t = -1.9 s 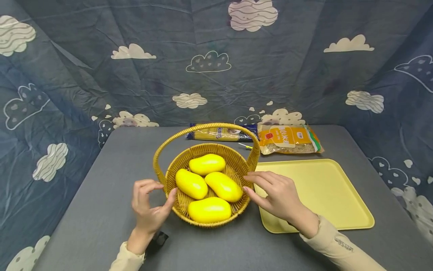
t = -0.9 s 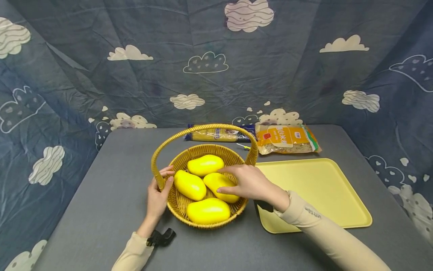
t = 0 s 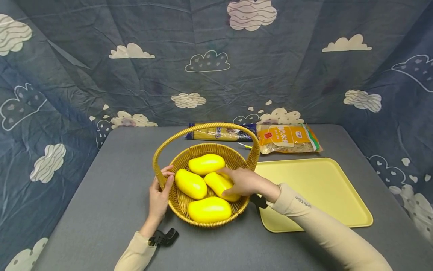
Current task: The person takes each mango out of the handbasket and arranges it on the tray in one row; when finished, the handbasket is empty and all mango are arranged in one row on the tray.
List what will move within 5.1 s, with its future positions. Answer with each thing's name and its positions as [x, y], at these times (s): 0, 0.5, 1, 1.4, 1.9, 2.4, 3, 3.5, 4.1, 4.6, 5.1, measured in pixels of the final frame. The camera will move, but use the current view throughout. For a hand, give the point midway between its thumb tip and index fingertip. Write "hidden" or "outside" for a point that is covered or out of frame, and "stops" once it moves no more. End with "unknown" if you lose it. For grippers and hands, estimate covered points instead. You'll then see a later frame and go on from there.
yellow mango: [223, 187] [222, 187] [221, 185] [221, 183] [224, 179] [239, 180] [265, 180] [274, 179] [276, 185] [274, 190] [274, 193]
right hand: [225, 182] [222, 182] [222, 181] [222, 179] [227, 176] [245, 179] [274, 180] [280, 177] [280, 178] [278, 182] [277, 184]

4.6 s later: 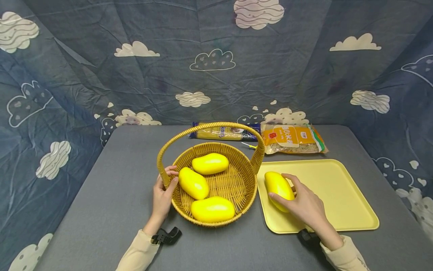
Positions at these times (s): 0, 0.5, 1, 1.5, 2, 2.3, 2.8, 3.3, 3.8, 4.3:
right hand: [283, 183] [281, 185] [283, 186] [286, 186] [282, 178] [260, 180] [228, 182] [216, 195] [214, 201] [216, 204]

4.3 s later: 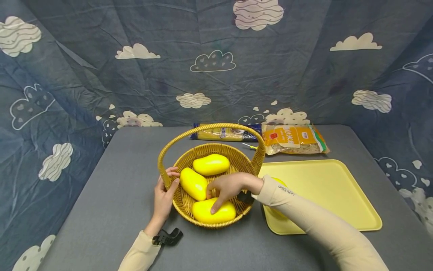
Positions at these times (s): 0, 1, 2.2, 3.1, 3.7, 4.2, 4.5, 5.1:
yellow mango: [214, 211] [218, 209] [215, 210] [215, 192] [232, 178] [266, 171] [284, 169] [304, 171]
right hand: [217, 205] [220, 205] [217, 206] [219, 186] [239, 173] [277, 169] [295, 168] [314, 168]

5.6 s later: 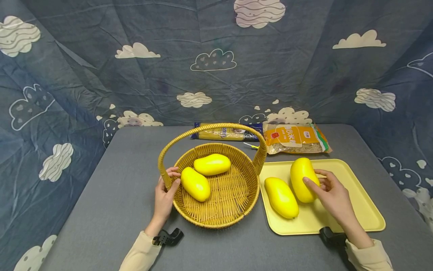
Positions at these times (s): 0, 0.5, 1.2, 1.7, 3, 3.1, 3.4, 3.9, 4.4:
yellow mango: [304, 180] [303, 186] [304, 193] stops
right hand: [315, 175] [312, 179] [314, 185] [316, 186] [266, 184] [254, 185] [233, 184] [214, 175] [200, 178]

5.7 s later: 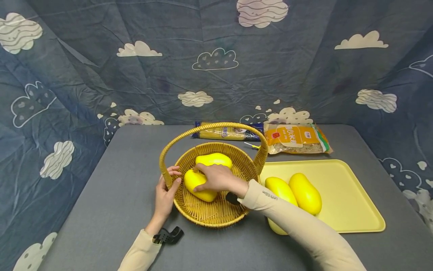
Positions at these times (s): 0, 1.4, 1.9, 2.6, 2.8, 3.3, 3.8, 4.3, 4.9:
yellow mango: [200, 185] [217, 191] [219, 186] [226, 178] [233, 179] [268, 179] [319, 170] [334, 172] [331, 184]
right hand: [201, 180] [217, 186] [220, 180] [230, 174] [238, 176] [278, 176] [330, 168] [342, 169] [339, 179]

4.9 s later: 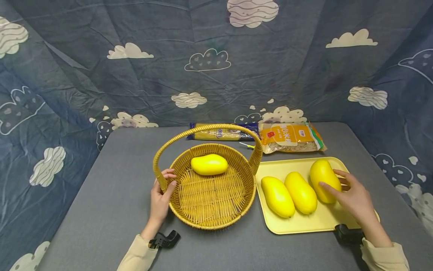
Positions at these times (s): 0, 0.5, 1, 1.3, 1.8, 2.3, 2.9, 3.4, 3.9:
right hand: [333, 176] [332, 179] [333, 180] [336, 178] [322, 170] [275, 174] [217, 167] [206, 157] [205, 158]

